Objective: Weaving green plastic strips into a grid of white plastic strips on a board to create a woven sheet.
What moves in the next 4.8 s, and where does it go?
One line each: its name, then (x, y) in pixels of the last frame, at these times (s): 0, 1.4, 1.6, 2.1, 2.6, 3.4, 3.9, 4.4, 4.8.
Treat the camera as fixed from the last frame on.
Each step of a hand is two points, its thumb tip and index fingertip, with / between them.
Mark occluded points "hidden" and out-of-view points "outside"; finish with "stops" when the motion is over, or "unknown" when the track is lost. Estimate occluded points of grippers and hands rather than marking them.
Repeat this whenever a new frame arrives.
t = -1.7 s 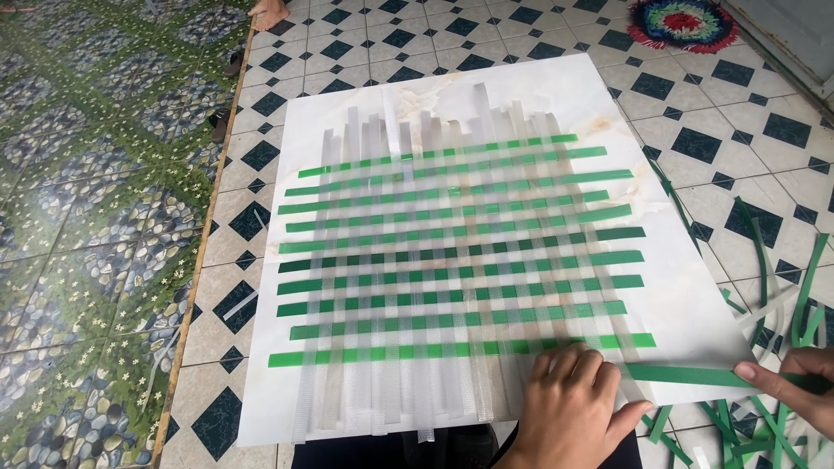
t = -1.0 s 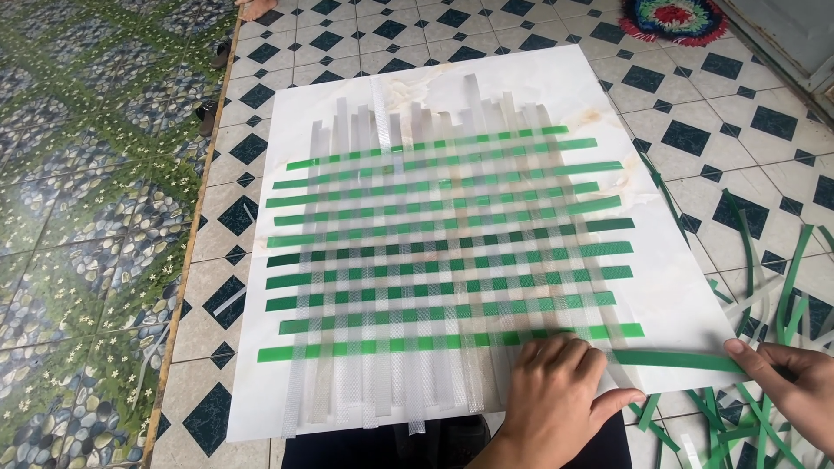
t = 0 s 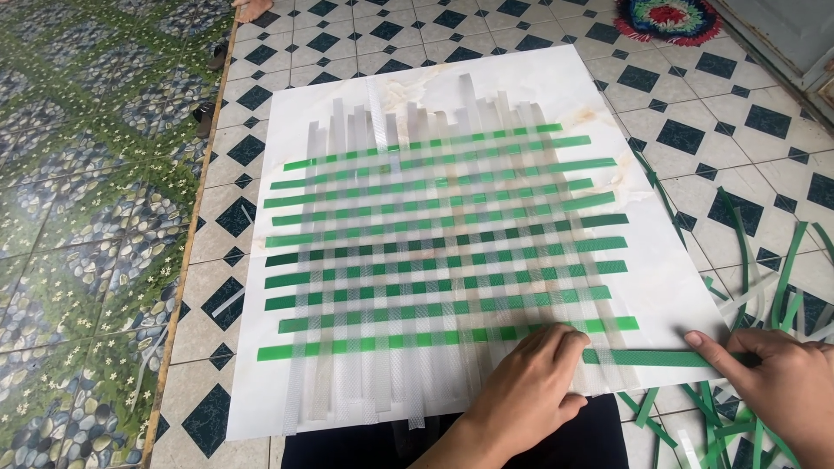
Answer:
dark green plastic strip: (688, 358) (688, 365) (689, 366) (689, 372) (666, 359) (684, 357) (684, 362) stops
left hand: (579, 403)/(583, 350) (594, 393)/(573, 358) (597, 393)/(573, 361) (596, 392)/(573, 342) (579, 413)/(573, 336) (557, 412)/(549, 351) (551, 407)/(544, 356) (543, 402)/(531, 382) (554, 399)/(529, 376)
right hand: (694, 340)/(749, 378) (700, 333)/(726, 374) (706, 337)/(720, 367) (701, 344)/(723, 389) (672, 333)/(686, 341) (651, 358)/(698, 365) (653, 364)/(698, 371) stops

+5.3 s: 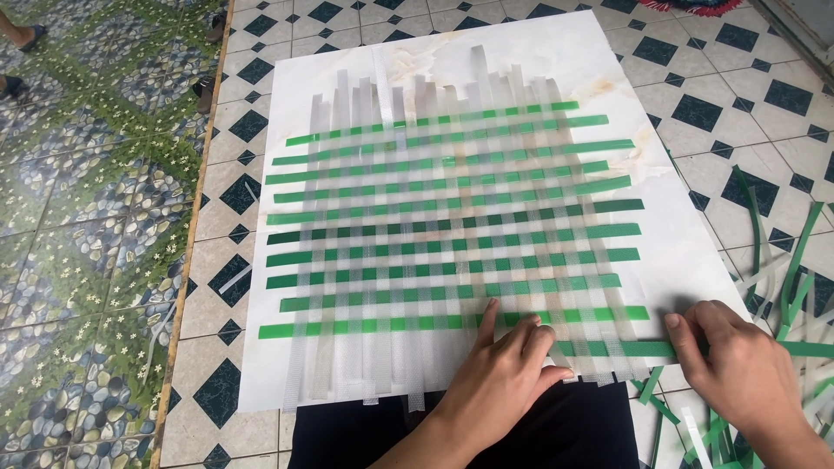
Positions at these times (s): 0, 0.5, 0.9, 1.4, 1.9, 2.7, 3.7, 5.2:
dark green plastic strip: (665, 348) (670, 345) (678, 347) (660, 339) (632, 317) (626, 313) (619, 316) (622, 319)
left hand: (568, 379)/(545, 344) (567, 386)/(550, 341) (570, 383)/(546, 344) (556, 383)/(546, 322) (537, 367)/(534, 292) (536, 366)/(534, 309) (533, 365)/(529, 305) (505, 344)/(498, 340)
right hand: (673, 323)/(693, 333) (687, 311)/(699, 308) (705, 306)/(706, 301) (680, 300)/(689, 282) (647, 280)/(665, 263) (629, 286)/(651, 301) (623, 280)/(656, 310) (635, 283)/(653, 310)

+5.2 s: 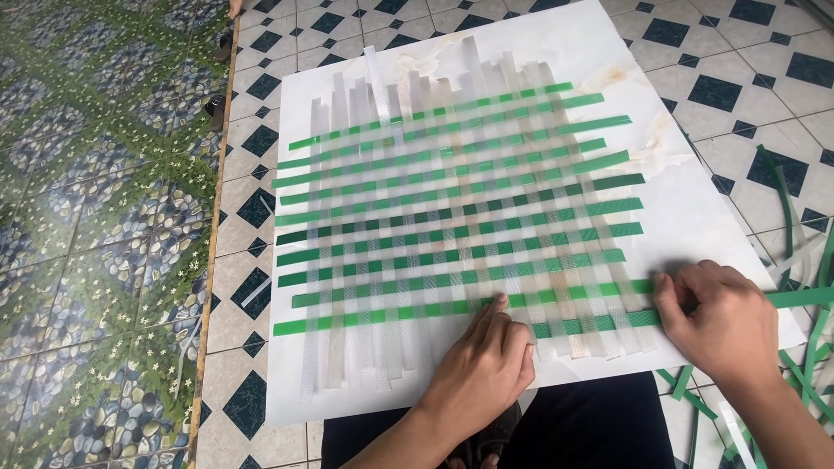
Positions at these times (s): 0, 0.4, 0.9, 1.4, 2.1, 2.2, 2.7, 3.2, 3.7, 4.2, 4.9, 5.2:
left hand: (528, 349)/(520, 346) (536, 355)/(518, 332) (523, 383)/(518, 312) (507, 366)/(504, 313) (504, 353)/(497, 322) (505, 352)/(496, 320) (506, 355)/(487, 329) (508, 356)/(488, 331) (485, 388)/(487, 315) (478, 366)/(478, 316) (482, 361)/(473, 342) (477, 351)/(471, 338)
right hand: (661, 279)/(682, 306) (659, 279)/(672, 289) (636, 275)/(665, 270) (656, 305)/(661, 304) (667, 331)/(655, 302) (666, 329)/(659, 305) (669, 325)/(692, 305) (670, 321)/(664, 301) (664, 325)/(657, 299) (691, 317)/(672, 297) (702, 311)/(685, 294) (694, 316)/(677, 295)

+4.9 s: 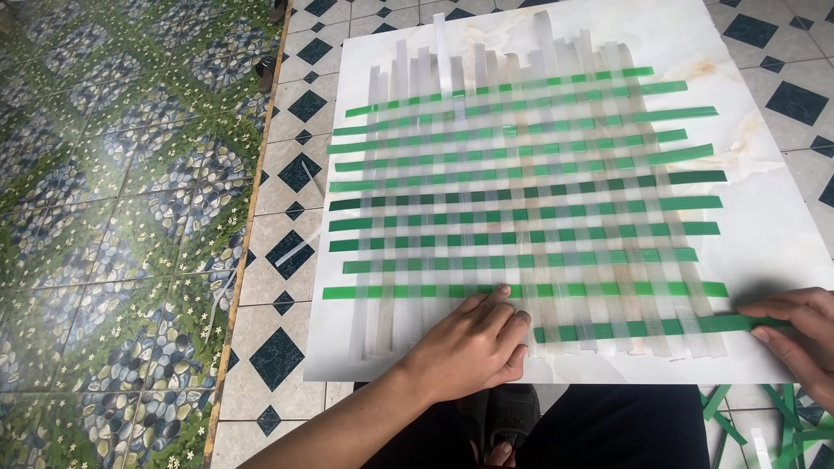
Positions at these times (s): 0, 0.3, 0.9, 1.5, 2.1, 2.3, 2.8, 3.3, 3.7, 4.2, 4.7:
dark green plastic strip: (698, 324) (696, 324) (693, 325) (686, 320) (689, 322) (690, 323) (683, 310) (681, 308) (684, 310) (683, 314) (679, 316)
left hand: (523, 347)/(516, 327) (520, 336)/(516, 323) (522, 339)/(516, 326) (527, 358)/(518, 311) (508, 343)/(516, 321) (508, 345)/(517, 323) (500, 334)/(518, 319) (499, 328)/(522, 319) (504, 334)/(521, 315) (500, 354)/(499, 307) (501, 358)/(509, 306)
right hand: (763, 330)/(745, 309) (754, 334)/(738, 309) (726, 340)/(716, 311) (726, 330)/(724, 309) (764, 331)/(760, 309) (755, 336)/(753, 321) (733, 321)/(723, 298) (732, 317)/(724, 294) (749, 320)/(743, 295) (750, 319)/(744, 309) (749, 321)/(742, 309)

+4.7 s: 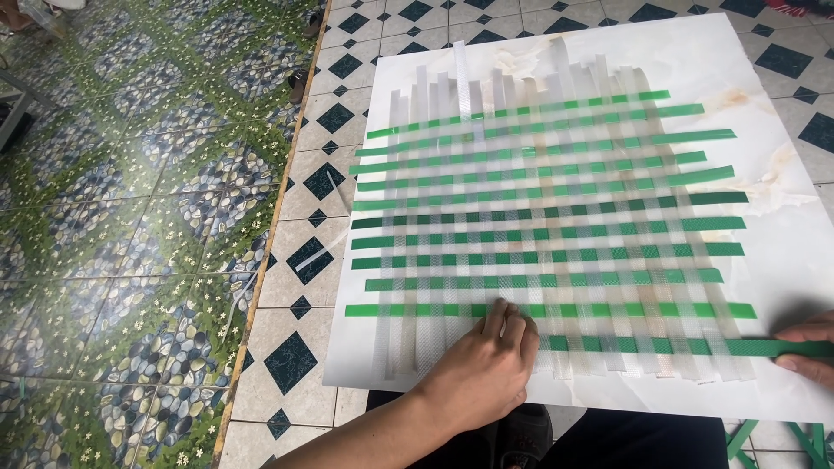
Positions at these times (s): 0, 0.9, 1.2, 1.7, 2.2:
left hand: (517, 376)/(527, 324) (501, 336)/(506, 327) (503, 339)/(502, 332) stops
right hand: (777, 356)/(769, 344) (760, 363)/(759, 348) (757, 362)/(753, 348) (766, 360)/(764, 349) (755, 364)/(751, 347)

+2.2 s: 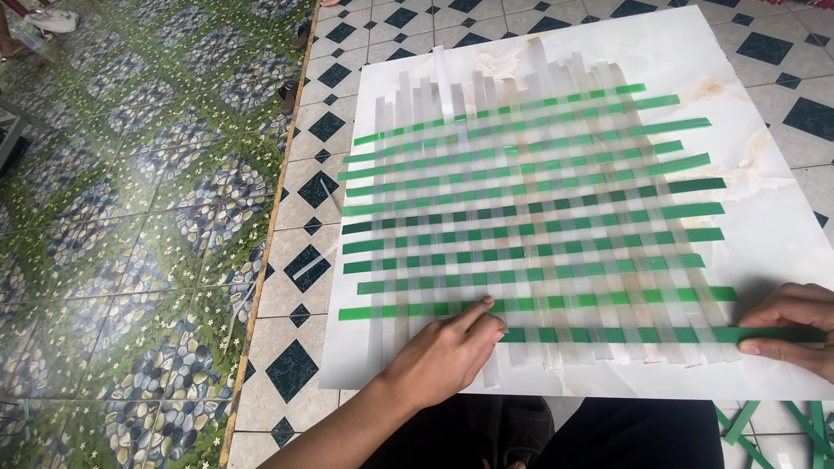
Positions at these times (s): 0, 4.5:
dark green plastic strip: (676, 335) (638, 332)
left hand: (494, 338)/(495, 333) (463, 342)/(459, 338)
right hand: (745, 348)/(740, 331) (731, 326)/(736, 322)

